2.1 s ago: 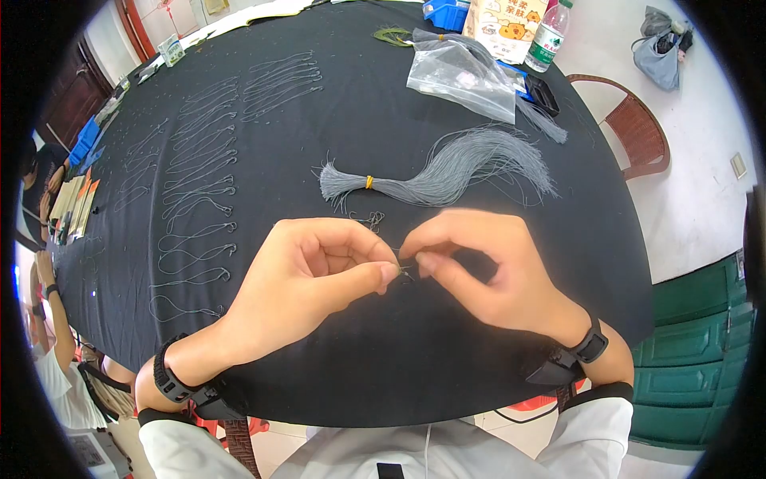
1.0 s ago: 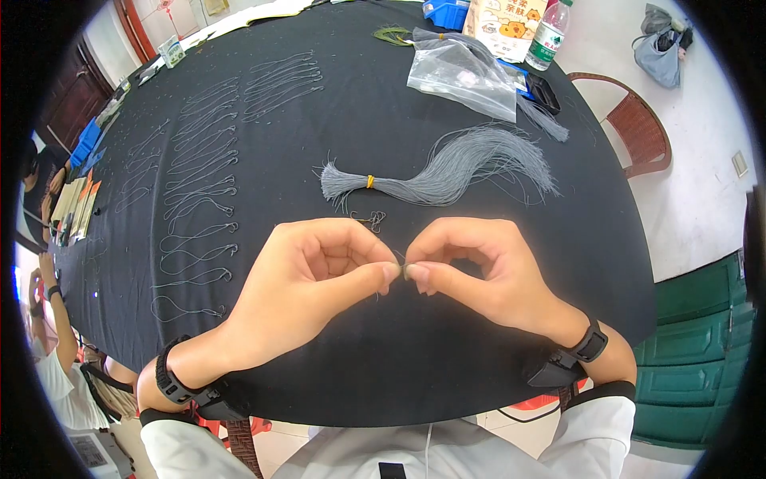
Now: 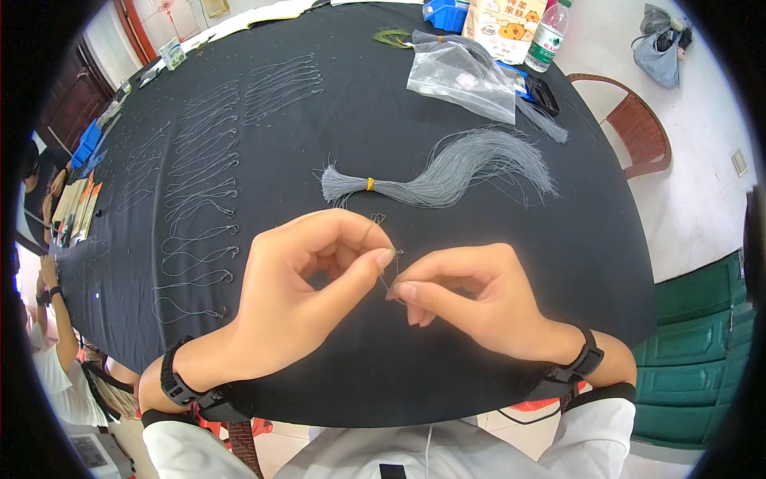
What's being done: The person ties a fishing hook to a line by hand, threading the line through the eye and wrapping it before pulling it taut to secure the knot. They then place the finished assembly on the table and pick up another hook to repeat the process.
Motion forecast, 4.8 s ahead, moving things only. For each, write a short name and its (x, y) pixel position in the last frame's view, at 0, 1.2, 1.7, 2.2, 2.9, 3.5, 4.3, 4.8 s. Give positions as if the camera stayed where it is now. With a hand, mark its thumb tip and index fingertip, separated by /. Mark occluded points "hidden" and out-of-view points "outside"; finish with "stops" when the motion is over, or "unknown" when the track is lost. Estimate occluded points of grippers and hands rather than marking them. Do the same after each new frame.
small metal fishing hook: (399, 253) (415, 284) (417, 284) (410, 275) (402, 261) (404, 268) (419, 284) (410, 277)
grey fishing line strand: (388, 278) (402, 244) (416, 273) (410, 285) (392, 275) (403, 275) (417, 266) (403, 274)
left hand: (381, 258)/(383, 250) (383, 281)/(398, 273) (392, 286)/(399, 273) (392, 277)/(400, 272) (380, 269)/(383, 256) (379, 276)/(391, 261) (385, 284)/(401, 273) (386, 274)/(394, 267)
right hand: (403, 296)/(394, 293) (429, 263)/(421, 253) (429, 251)/(415, 263) (416, 272)/(403, 274) (400, 288)/(384, 299) (430, 298)/(418, 284) (429, 251)/(419, 238) (404, 277)/(387, 278)

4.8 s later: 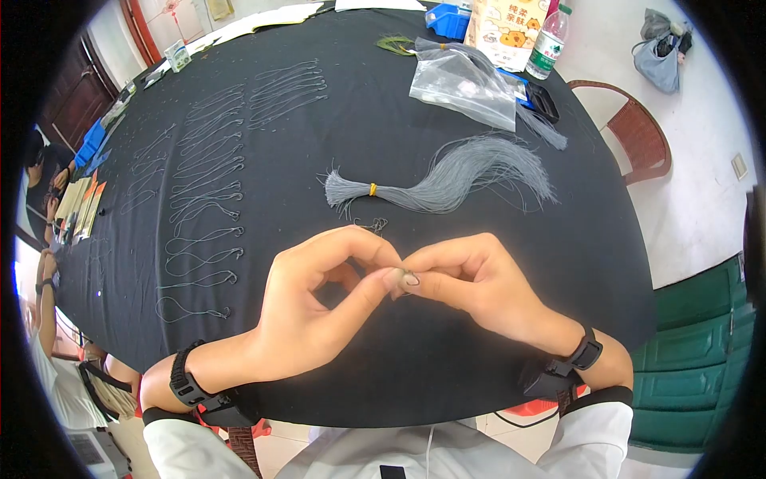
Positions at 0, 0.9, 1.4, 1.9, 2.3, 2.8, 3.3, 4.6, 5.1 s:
small metal fishing hook: (410, 279) (404, 270) (418, 283) (411, 284) (399, 265) (409, 276) (420, 281) (414, 290) (423, 286)
grey fishing line strand: (403, 277) (407, 274) (418, 268) (403, 282) (395, 278) (418, 278) (421, 263) (418, 273) (422, 268)
left hand: (387, 276)/(394, 270) (379, 271)/(391, 262) (392, 285)/(404, 275) (385, 277)/(391, 276) (372, 264)/(380, 260) (384, 272)/(395, 267) (393, 283)/(404, 275) (389, 280)/(400, 279) (394, 290)/(405, 282)
right hand: (405, 280)/(388, 280) (423, 299)/(405, 289) (432, 254)/(423, 241) (409, 282)/(392, 287) (402, 308)/(396, 300) (447, 278)/(430, 253) (437, 249)/(429, 233) (445, 272)/(431, 248) (436, 253)/(427, 240)

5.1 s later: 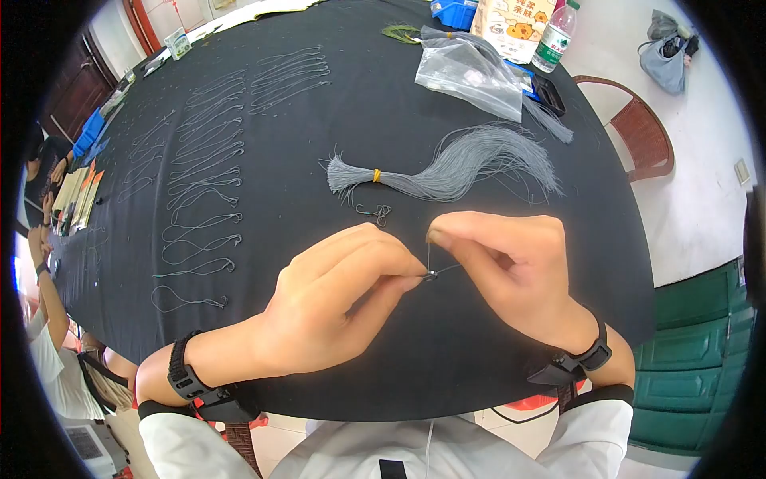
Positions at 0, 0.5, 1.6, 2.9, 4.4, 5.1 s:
small metal fishing hook: (430, 275) (421, 278) (406, 251) (416, 269) (421, 278) (426, 290)
grey fishing line strand: (430, 256) (411, 278) (403, 272) (400, 288) (410, 281) (436, 288)
left hand: (399, 279)/(412, 271) (385, 267)/(401, 267) (372, 251)/(387, 247) (384, 267)/(397, 263) (383, 269)/(399, 269) (393, 281)/(411, 279)
right hand: (444, 242)/(435, 227) (411, 285)/(395, 293) (435, 304)/(423, 287) (396, 316)/(383, 309) (409, 295)/(387, 288) (454, 280)/(447, 256)

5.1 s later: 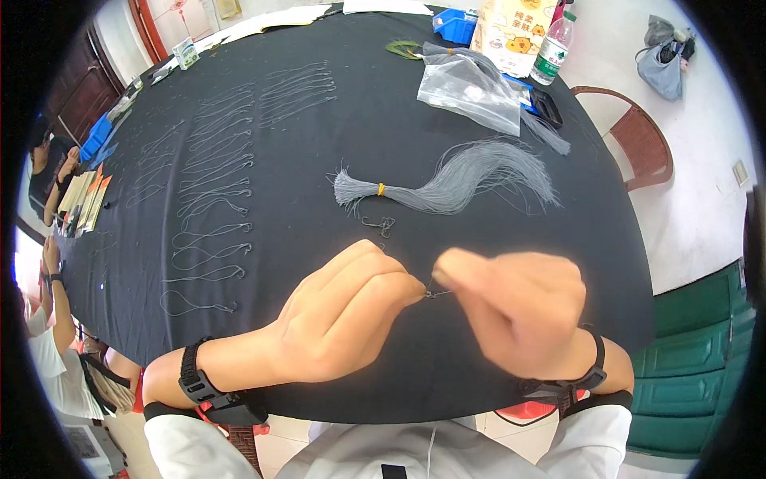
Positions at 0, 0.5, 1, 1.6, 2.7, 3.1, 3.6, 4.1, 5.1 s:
small metal fishing hook: (427, 293) (424, 294) (420, 276) (413, 262) hidden hidden (405, 257) stops
grey fishing line strand: (437, 291) (416, 294) (412, 276) (413, 257) (422, 262) (423, 266) (441, 226) (455, 214) (476, 206)
left hand: (397, 286)/(414, 282) (395, 285)/(408, 283) (395, 269)/(396, 263) (398, 259)/(400, 253) (414, 278)/(411, 263) (408, 276)/(407, 266) (395, 247)/(393, 242) (399, 251)/(395, 252) (404, 258)/(402, 263)
right hand: (453, 283)/(447, 261) (417, 293)/(402, 294) (395, 287)/(379, 303) (422, 263)/(410, 257) (426, 267)/(416, 263) (428, 267)/(420, 260) (488, 207)/(485, 198) (510, 181)/(509, 173) (553, 159)/(554, 155)

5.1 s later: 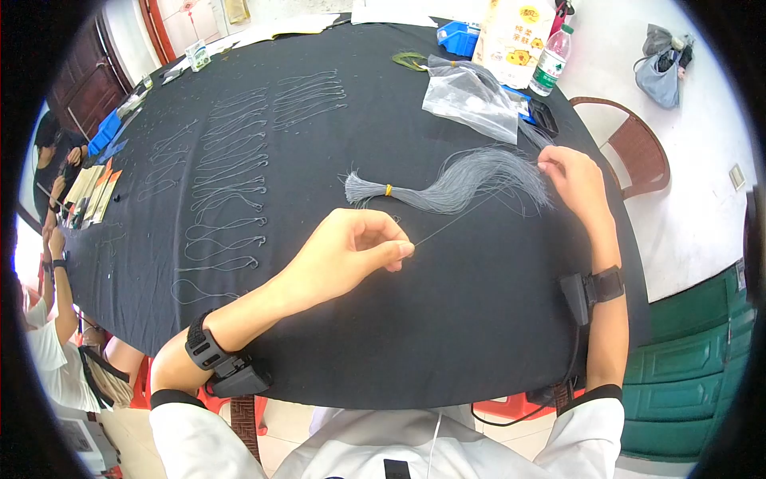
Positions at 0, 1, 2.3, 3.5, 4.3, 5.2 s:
small metal fishing hook: (410, 249) (397, 223) hidden (409, 219) (444, 202) hidden
grey fishing line strand: (474, 206) (474, 188) (447, 192) (396, 206) (406, 201) (154, 204)
left hand: (409, 249)/(407, 254) (393, 224)/(398, 225) (361, 209)/(359, 206) (392, 241)/(397, 226) (345, 207)/(351, 205) (136, 211)/(136, 215)
right hand: (546, 164)/(548, 161) (557, 161)/(559, 160) (528, 174)/(530, 168) (421, 225)/(419, 203) (445, 202)/(441, 181) (174, 191)/(174, 195)

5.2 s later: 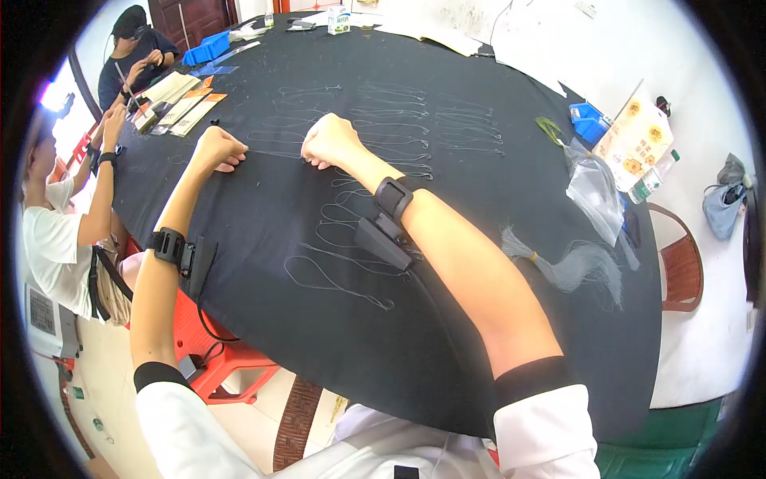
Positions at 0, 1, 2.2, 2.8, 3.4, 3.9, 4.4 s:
grey fishing line strand: hidden hidden (547, 258) (581, 251) (606, 263) (614, 245) (577, 273)
left hand: (243, 147)/(240, 151) (271, 134)/(268, 130) (533, 261)/(538, 249) (527, 252)/(529, 244) (518, 277)/(523, 270) (525, 271)/(530, 262) (559, 281)/(561, 269)
right hand: (309, 151)/(305, 155) (504, 169)/(502, 182) (553, 259)/(553, 259) (620, 245)/(614, 248) (653, 264)/(649, 268) (659, 248)/(660, 247) (587, 280)/(593, 275)

